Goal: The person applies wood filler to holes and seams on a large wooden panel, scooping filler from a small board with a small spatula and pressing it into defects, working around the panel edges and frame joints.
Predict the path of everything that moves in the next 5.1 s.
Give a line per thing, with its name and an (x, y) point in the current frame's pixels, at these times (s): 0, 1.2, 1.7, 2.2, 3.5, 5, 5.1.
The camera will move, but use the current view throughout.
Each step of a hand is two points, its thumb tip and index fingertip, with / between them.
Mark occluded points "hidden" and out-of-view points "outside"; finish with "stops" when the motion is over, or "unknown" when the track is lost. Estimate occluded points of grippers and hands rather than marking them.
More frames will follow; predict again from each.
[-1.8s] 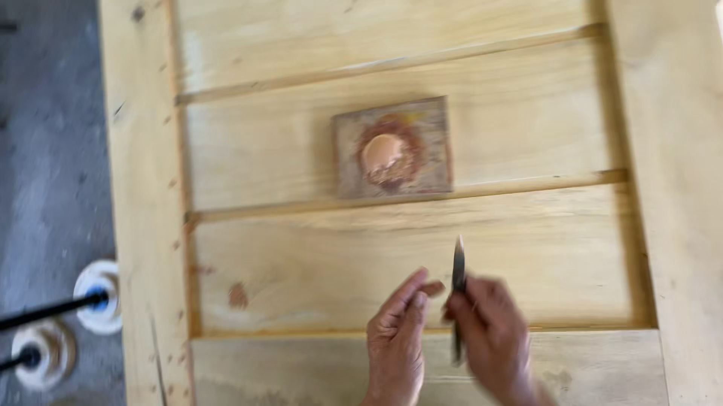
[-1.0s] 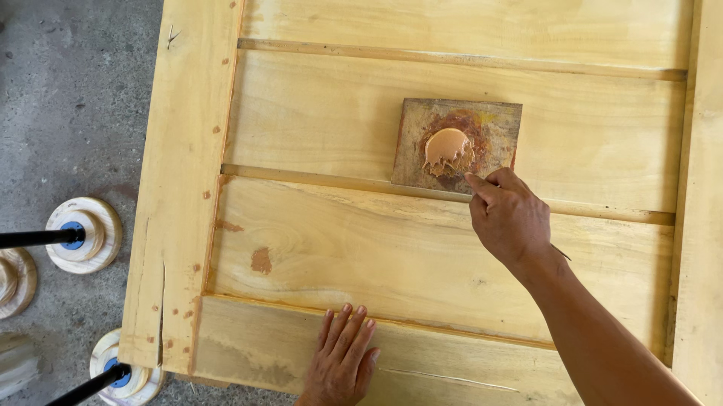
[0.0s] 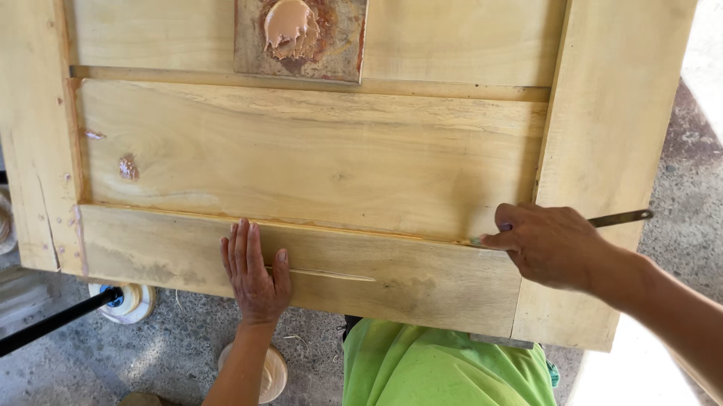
small metal spatula: (560, 228) (536, 212) (582, 223) (557, 224) (605, 300) (667, 315) (682, 317)
left hand: (281, 252)/(253, 227) (280, 245)/(253, 221) (281, 246)/(254, 222) (280, 248)/(253, 224) (288, 245)/(262, 221) (308, 275)/(282, 248) (308, 275)/(281, 248)
right hand: (500, 244)/(476, 242) (473, 229)/(446, 234) (511, 236)/(491, 240) (495, 235)/(482, 237) (560, 276)/(544, 256) (611, 291)/(596, 272) (609, 290)/(594, 272)

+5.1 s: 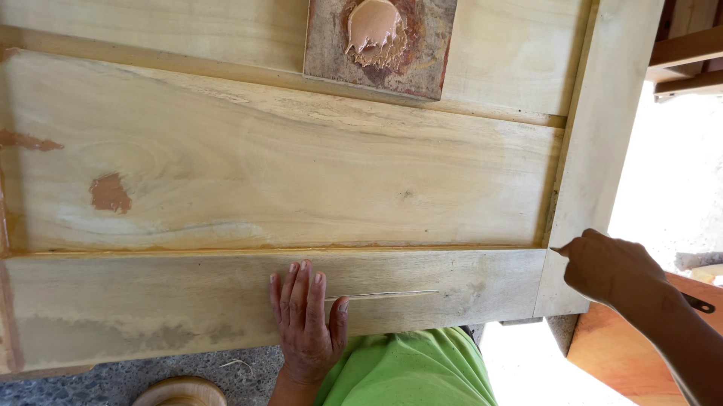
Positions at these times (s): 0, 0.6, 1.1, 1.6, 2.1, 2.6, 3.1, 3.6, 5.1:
small metal spatula: (630, 279) (639, 275) (623, 278) (628, 277) (605, 235) (418, 113) (414, 103) (428, 226) (509, 295)
left hand: (343, 298)/(318, 275) (348, 299)/(322, 274) (345, 299)/(321, 275) (342, 299)/(319, 274) (338, 291)/(320, 267) (273, 267)/(238, 235) (272, 265)/(239, 236) (255, 264)/(232, 233) (234, 303)/(256, 243)
right hand: (585, 267)/(560, 253) (587, 267)/(573, 259) (584, 261)/(562, 249) (581, 262)/(559, 253) (569, 238)/(549, 228) (385, 86)/(371, 70) (378, 74)/(357, 60) (413, 218)/(405, 199) (517, 268)/(502, 250)

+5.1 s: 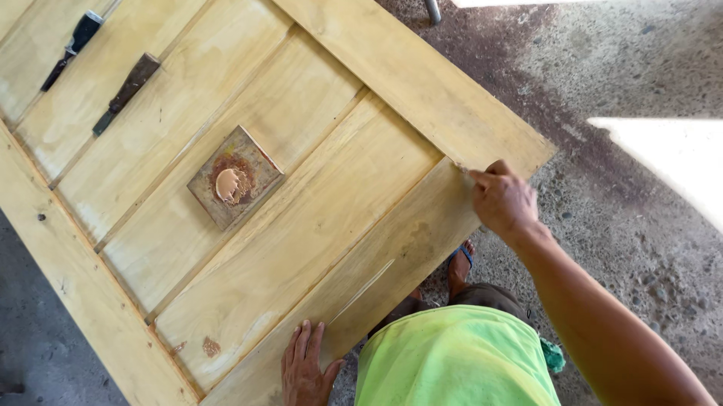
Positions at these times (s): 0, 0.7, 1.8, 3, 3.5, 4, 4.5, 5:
small metal spatula: (499, 197) (523, 169) (508, 111) (511, 115) (528, 130) (528, 128) (534, 128) (537, 136)
left hand: (344, 362)/(321, 316) (346, 359)/(319, 319) (396, 313)/(337, 314) stops
right hand: (473, 177)/(459, 174) (486, 163)/(468, 162) (478, 137)/(468, 146) (483, 139)/(473, 152) (499, 154)/(494, 173) (511, 163)/(503, 179) (511, 155)/(500, 169) (512, 166)/(509, 182)

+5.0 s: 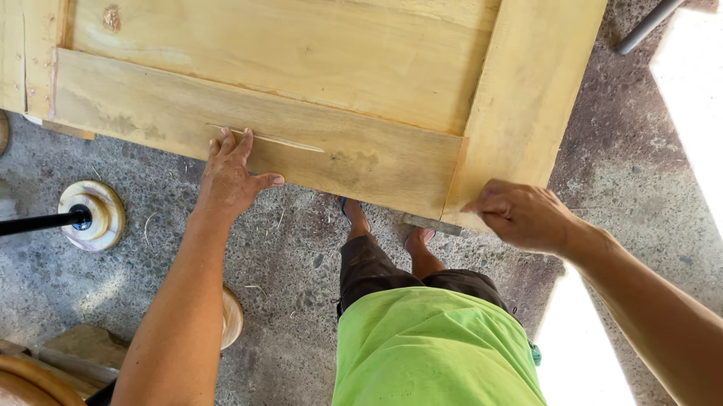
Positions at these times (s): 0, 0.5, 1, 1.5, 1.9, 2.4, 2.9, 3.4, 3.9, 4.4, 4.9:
small metal spatula: (525, 214) (534, 204) (524, 182) (518, 181) (513, 184) (518, 175) (507, 172) (509, 175) (539, 196) (523, 221) (528, 224)
right hand: (482, 209)/(465, 214) (495, 214)/(469, 201) (486, 202)/(465, 206) (484, 207)/(461, 210) (478, 213)/(458, 215) (479, 208)/(458, 212) (479, 204)/(457, 208) (481, 205)/(452, 208) (489, 198)/(469, 198) (480, 213)/(465, 206) (487, 220)/(469, 214)

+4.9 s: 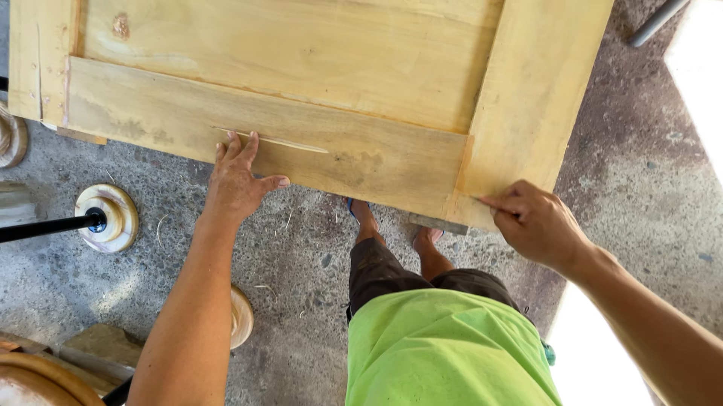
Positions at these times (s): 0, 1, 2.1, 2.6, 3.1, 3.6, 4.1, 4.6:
small metal spatula: (537, 222) (528, 237) (527, 205) (540, 199) (536, 206) (526, 204) (544, 208) (556, 208)
right hand: (495, 218)/(477, 213) (487, 223)/(469, 223) (496, 186)/(482, 175) (500, 182)/(486, 172) (501, 184)/(488, 176) (492, 188)/(481, 178) (518, 190)/(507, 177) (516, 187)/(501, 179)

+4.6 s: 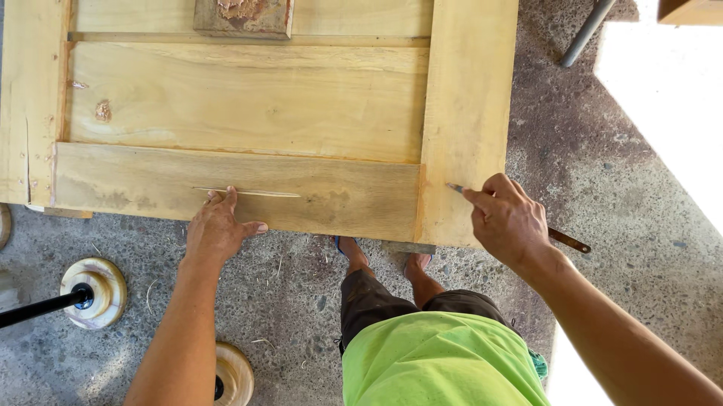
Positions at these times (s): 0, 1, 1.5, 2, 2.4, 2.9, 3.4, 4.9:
small metal spatula: (517, 217) (503, 224) (524, 235) (465, 278) (466, 267) (475, 265) (464, 270) (479, 271)
left hand: (267, 229)/(227, 187) (270, 229)/(229, 186) (269, 226)/(232, 183) (274, 222)/(240, 181) stops
right hand: (479, 203)/(465, 197) (472, 208)/(463, 199) (508, 221)/(499, 206) (450, 259)/(446, 244) (441, 240)/(437, 224) (444, 237)/(439, 228) (447, 240)/(442, 226) (458, 243)/(453, 228)

